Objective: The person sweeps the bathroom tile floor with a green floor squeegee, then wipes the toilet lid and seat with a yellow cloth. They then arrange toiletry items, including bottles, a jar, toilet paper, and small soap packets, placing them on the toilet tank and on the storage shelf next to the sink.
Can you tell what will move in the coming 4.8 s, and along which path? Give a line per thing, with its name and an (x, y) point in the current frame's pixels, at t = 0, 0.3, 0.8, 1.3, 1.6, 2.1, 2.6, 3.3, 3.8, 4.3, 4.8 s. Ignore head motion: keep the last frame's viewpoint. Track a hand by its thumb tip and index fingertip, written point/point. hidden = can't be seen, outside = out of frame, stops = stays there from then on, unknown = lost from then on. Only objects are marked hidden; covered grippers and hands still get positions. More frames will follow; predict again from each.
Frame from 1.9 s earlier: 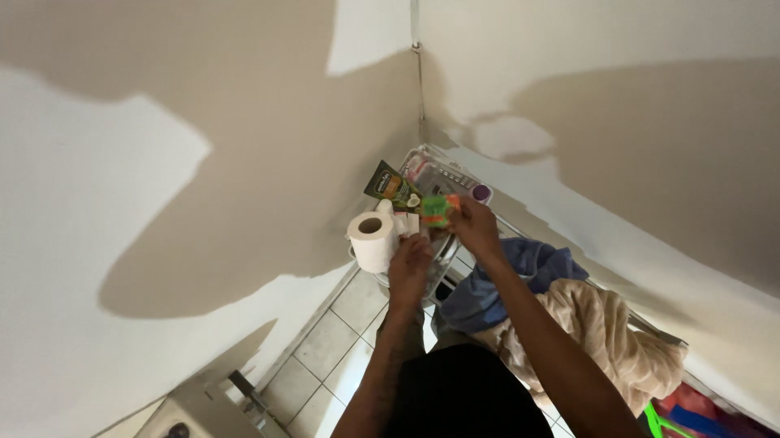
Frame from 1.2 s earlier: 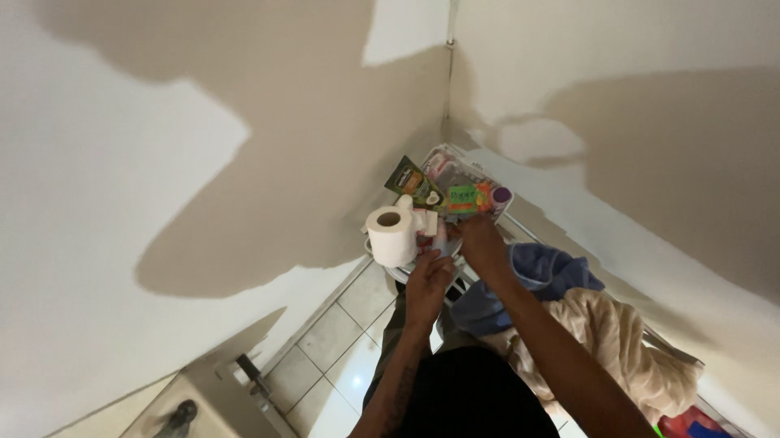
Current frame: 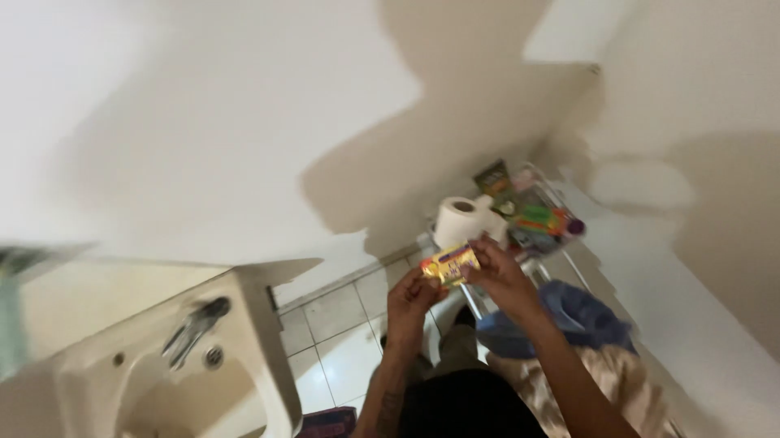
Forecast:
yellow Rejoice sachet: (451, 266) (373, 297) outside outside outside outside outside outside outside outside outside
left hand: (434, 280)/(436, 270) (366, 329)/(365, 314) outside outside outside outside outside outside outside outside outside
right hand: (467, 268)/(462, 246) (385, 311)/(376, 299) outside outside outside outside outside outside outside outside outside

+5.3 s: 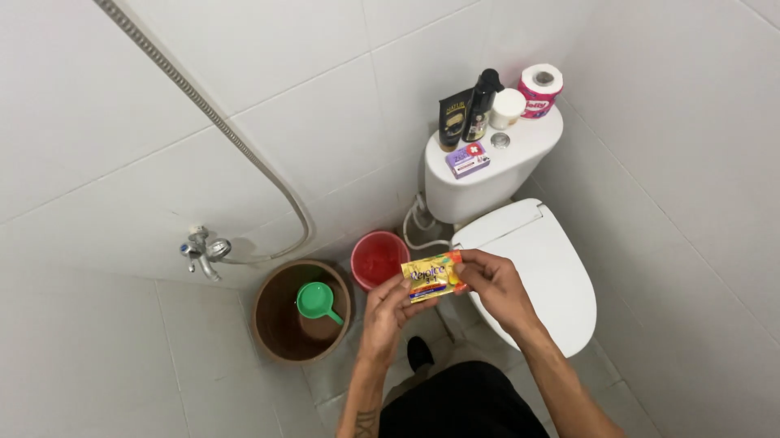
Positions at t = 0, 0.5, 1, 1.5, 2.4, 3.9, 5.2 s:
yellow Rejoice sachet: (434, 276) (506, 249) (510, 202) (515, 132) (502, 128) (527, 154) hidden
left hand: (404, 275)/(424, 268) (467, 264)/(478, 261) (479, 221)/(486, 218) (495, 167)/(495, 155) (494, 202)/(494, 194) (589, 371)/(587, 385) outside
right hand: (458, 262)/(446, 253) (512, 259)/(501, 242) (521, 217)/(511, 212) (528, 150)/(522, 149) (523, 142)/(519, 138) (614, 420)/(607, 410) outside

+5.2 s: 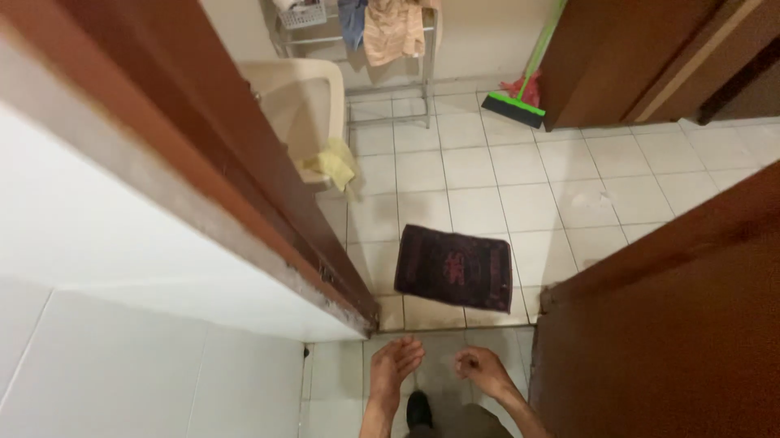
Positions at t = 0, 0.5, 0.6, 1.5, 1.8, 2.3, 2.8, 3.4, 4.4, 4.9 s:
green Rejoice sachet: hidden hidden outside outside outside outside (307, 2) (313, 21) (311, 27) (357, 59)
left hand: (394, 338)/(411, 340) (435, 228)/(442, 239) (441, 202)/(448, 214) (367, 63)/(376, 70) (346, 35)/(355, 40) (319, 21)/(329, 27) (319, 3)/(328, 9) outside (302, 8)/(304, 5) (365, 40)/(351, 37)
right hand: (458, 368)/(456, 367) (475, 241)/(472, 245) (479, 207)/(476, 212) (413, 47)/(413, 57) (377, 26)/(377, 35) (344, 15)/(344, 23) outside outside outside/(299, 1) (350, 24)/(353, 36)

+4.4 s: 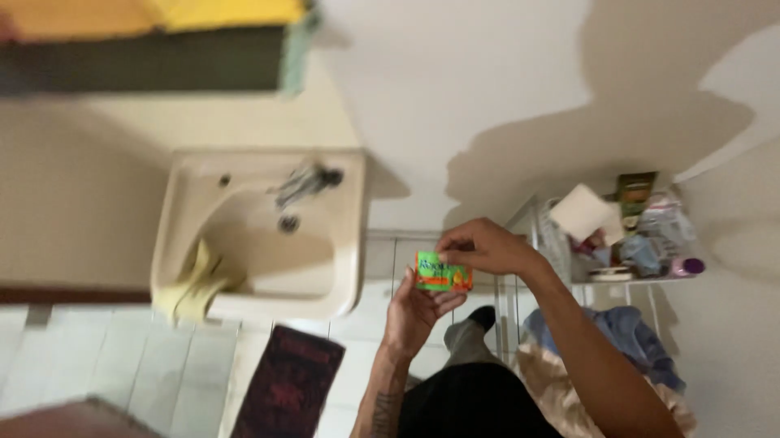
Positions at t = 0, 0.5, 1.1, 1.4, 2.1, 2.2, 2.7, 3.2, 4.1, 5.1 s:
green Rejoice sachet: (444, 273) (301, 366) (175, 376) (96, 382) outside outside outside outside outside outside
left hand: (406, 269)/(445, 268) (249, 394)/(289, 364) (119, 415)/(151, 376) (39, 422)/(74, 379) outside outside outside outside outside outside
right hand: (445, 263)/(441, 259) (266, 372)/(268, 370) (128, 383)/(136, 384) (41, 389)/(56, 388) outside outside outside outside outside outside

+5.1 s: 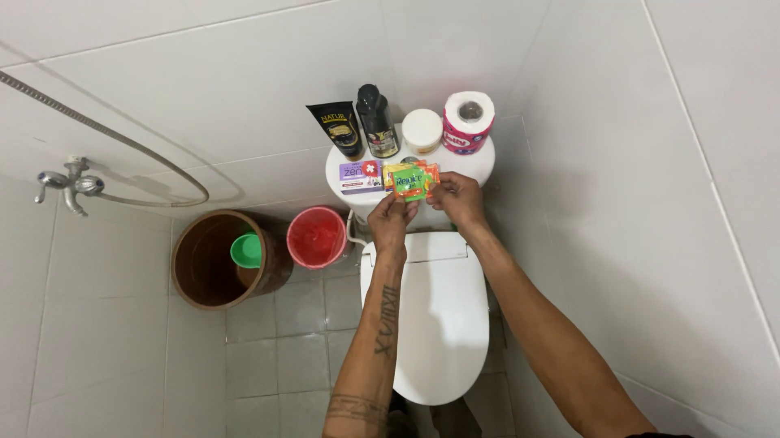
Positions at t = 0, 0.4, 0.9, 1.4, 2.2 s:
green Rejoice sachet: (416, 181) (439, 176) stops
left hand: (401, 197)/(403, 190) (419, 199)/(419, 190) (421, 214)/(421, 198) (397, 333)/(412, 323) outside
right hand: (433, 184)/(430, 179) (452, 184)/(453, 178) (461, 185)/(468, 174) (438, 317)/(433, 308) outside/(386, 433)

